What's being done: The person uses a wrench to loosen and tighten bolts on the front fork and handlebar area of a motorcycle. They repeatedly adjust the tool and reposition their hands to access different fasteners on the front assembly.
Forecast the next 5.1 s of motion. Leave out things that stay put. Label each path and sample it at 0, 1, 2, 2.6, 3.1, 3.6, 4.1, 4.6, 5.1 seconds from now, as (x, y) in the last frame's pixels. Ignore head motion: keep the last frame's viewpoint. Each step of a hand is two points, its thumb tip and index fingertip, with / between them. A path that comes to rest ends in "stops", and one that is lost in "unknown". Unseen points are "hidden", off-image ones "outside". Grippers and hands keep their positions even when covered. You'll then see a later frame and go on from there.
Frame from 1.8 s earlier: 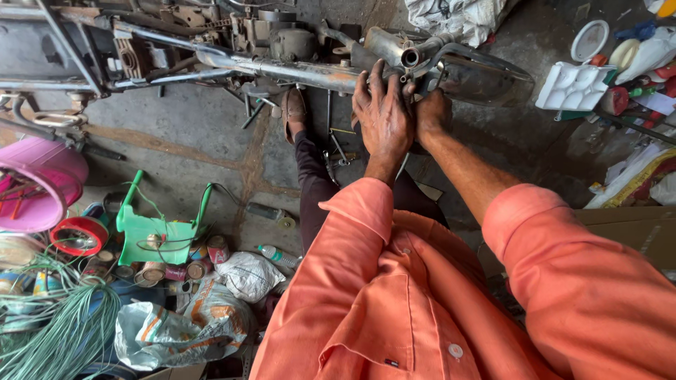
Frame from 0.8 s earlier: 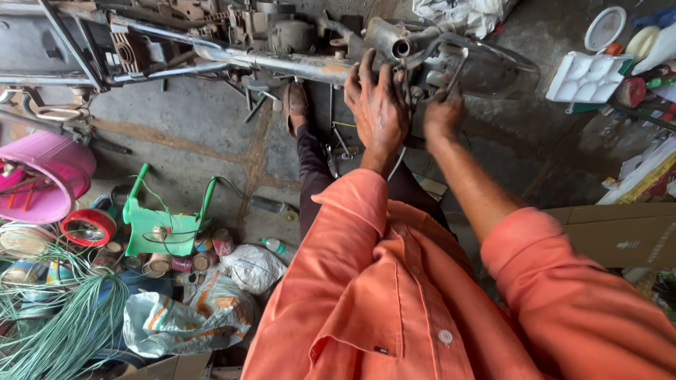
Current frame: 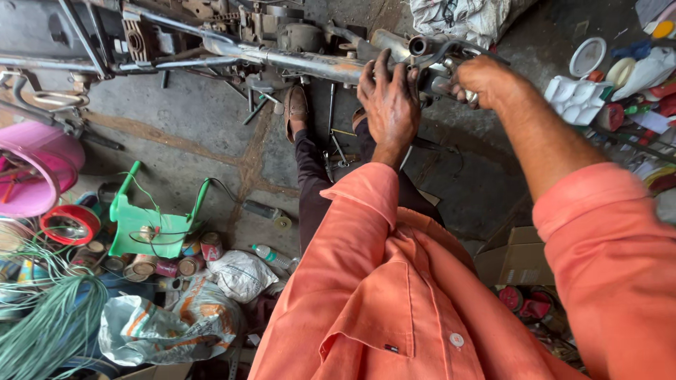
silver ring wrench: (461, 82) (457, 86) (452, 93) (446, 94) (442, 96) (454, 99) (451, 91) (450, 99) (442, 115)
motorcycle front fork with wheel and fender: (431, 61) (424, 62) (425, 60) (431, 67) (434, 70) (438, 67) (422, 61) (417, 62) (431, 64)
left hand: (414, 71)/(404, 66) (418, 69)/(408, 60) (418, 72)/(408, 59) (414, 83)/(409, 68) (420, 86)/(410, 73) (407, 80)/(374, 53) (393, 71)/(374, 63) (392, 69)/(374, 57) (401, 83)/(369, 68)
right hand: (454, 77)/(449, 84) (449, 71)/(444, 79) (447, 81)/(444, 87) (423, 107)/(431, 106) (427, 103)/(438, 99) (446, 101)/(444, 100) (448, 86)/(444, 93) (441, 89)/(438, 93) (441, 105)/(440, 104)

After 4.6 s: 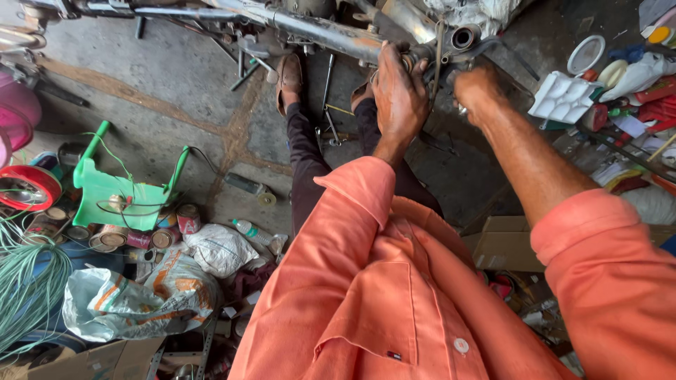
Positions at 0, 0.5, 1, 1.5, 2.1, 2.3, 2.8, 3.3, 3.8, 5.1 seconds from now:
silver ring wrench: (465, 91) (455, 107) (450, 115) (444, 117) (447, 129) (456, 149) (455, 166) (470, 147) (561, 53) outside
motorcycle front fork with wheel and fender: (450, 53) (463, 56) (459, 65) (451, 63) (453, 60) (455, 62) (450, 86) (460, 74) (480, 25) outside
left hand: (420, 56)/(401, 39) (426, 73)/(392, 51) (421, 111)/(424, 107) (408, 106)/(417, 108) (396, 86)/(391, 106) (391, 85)/(384, 105) (378, 100)/(394, 106) (393, 99)/(398, 126) (411, 67)/(426, 90) (447, 68)/(442, 43)
right hand: (457, 79)/(453, 82) (455, 96)/(454, 95) (451, 97)/(448, 99) (444, 101)/(444, 97) (453, 115)/(452, 111) (452, 150)/(448, 148) (465, 157)/(457, 153) (484, 137)/(478, 126) (562, 48)/(552, 45) outside

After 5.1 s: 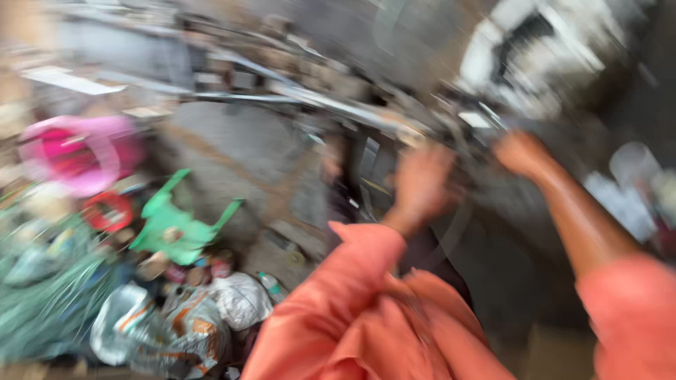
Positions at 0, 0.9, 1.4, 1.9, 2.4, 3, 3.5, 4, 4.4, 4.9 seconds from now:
silver ring wrench: (496, 125) (506, 159) (508, 151) (532, 145) (534, 139) (528, 132) (524, 134) (523, 141) (555, 149) (555, 143)
motorcycle front fork with wheel and fender: (470, 118) (498, 144) (494, 148) (485, 139) (485, 137) (485, 127) (482, 123) (487, 130) stops
left hand: (455, 184)/(454, 164) (467, 160)/(432, 128) (461, 152)/(443, 124) (462, 147)/(446, 119) (465, 144)/(450, 117) (460, 135)/(441, 116) stops
right hand: (491, 135)/(494, 138) (505, 144)/(503, 144) (508, 148)/(504, 150) (528, 136)/(519, 138) (526, 127)/(521, 132) (521, 126)/(518, 134) (521, 137)/(518, 142) (512, 159)/(526, 140) (539, 152)/(541, 152) (539, 131)/(535, 139)

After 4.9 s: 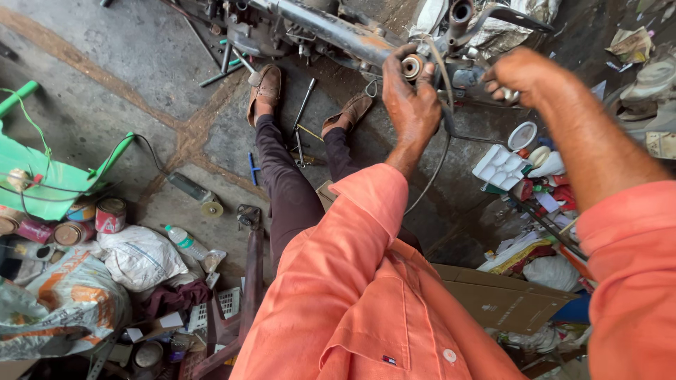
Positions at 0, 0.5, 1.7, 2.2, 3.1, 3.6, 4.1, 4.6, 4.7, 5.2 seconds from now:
silver ring wrench: (501, 87) (500, 56) (473, 78) (496, 79) (492, 54) (483, 53) (464, 68) hidden hidden hidden
motorcycle front fork with wheel and fender: (463, 70) (453, 55) (453, 53) (461, 51) (443, 47) (438, 44) (435, 51) (442, 78) (454, 71) (441, 39)
left hand: (427, 65)/(413, 48) (428, 61)/(411, 41) (426, 59)/(410, 41) (427, 57)/(412, 40) (421, 55)/(404, 37) (421, 56)/(404, 37) (415, 59)/(395, 41) (408, 64)/(387, 50) (427, 70)/(409, 57) (414, 49)/(391, 34)
right hand: (488, 73)/(482, 81) (491, 52)/(487, 59) (462, 96)/(474, 74) (479, 77)/(479, 80) (482, 57)/(482, 65) (482, 52)/(481, 65) (464, 84)/(476, 81) (442, 90)/(444, 86) (447, 82)/(440, 77) (413, 21)/(379, 16)

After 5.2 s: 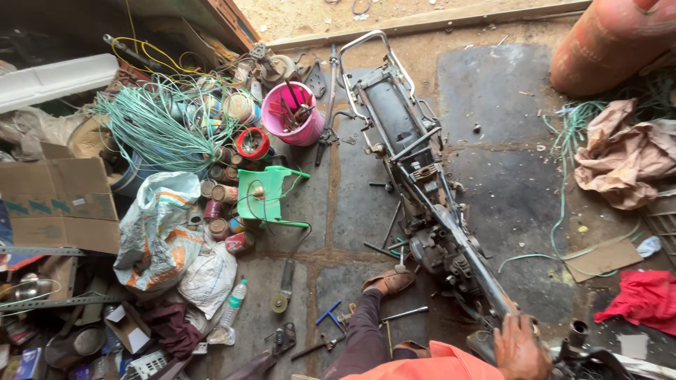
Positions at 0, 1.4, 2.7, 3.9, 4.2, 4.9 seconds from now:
motorcycle front fork with wheel and fender: (570, 357) outside outside outside (617, 379) (622, 370)
left hand: (548, 343)/(538, 324) (581, 366)/(573, 342) (586, 370)/(580, 346) (586, 362)/(581, 339) (588, 361)/(584, 337) (601, 357)/(592, 333)
right hand: (557, 332)/(536, 312) outside outside outside outside outside

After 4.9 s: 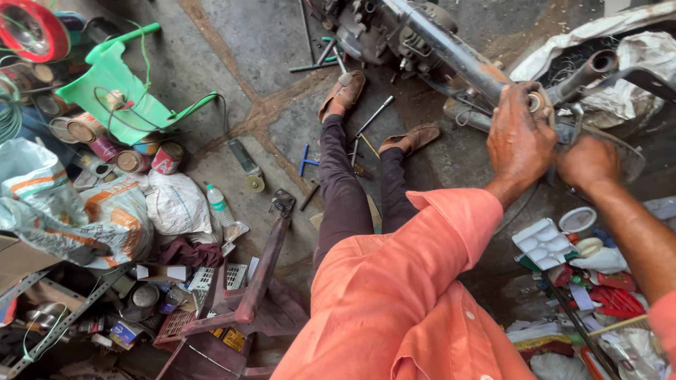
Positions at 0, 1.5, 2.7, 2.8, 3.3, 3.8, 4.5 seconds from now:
silver ring wrench: (577, 132) hidden (572, 159) (589, 144) (595, 141) (607, 123) (587, 127)
motorcycle front fork with wheel and fender: (568, 118) (550, 118) (550, 131) (569, 109) (581, 121) (585, 118) (578, 116)
left hand: (543, 113)/(531, 87) (518, 114)/(506, 97) (534, 196)/(541, 176) (538, 182)/(541, 167) (564, 172)/(553, 174) stops
right hand: (563, 153)/(581, 155) (536, 129)/(540, 132) (565, 135)/(563, 140) (578, 131)/(577, 136) (589, 131)/(584, 140) (592, 115)/(589, 124) (585, 144)/(593, 119)

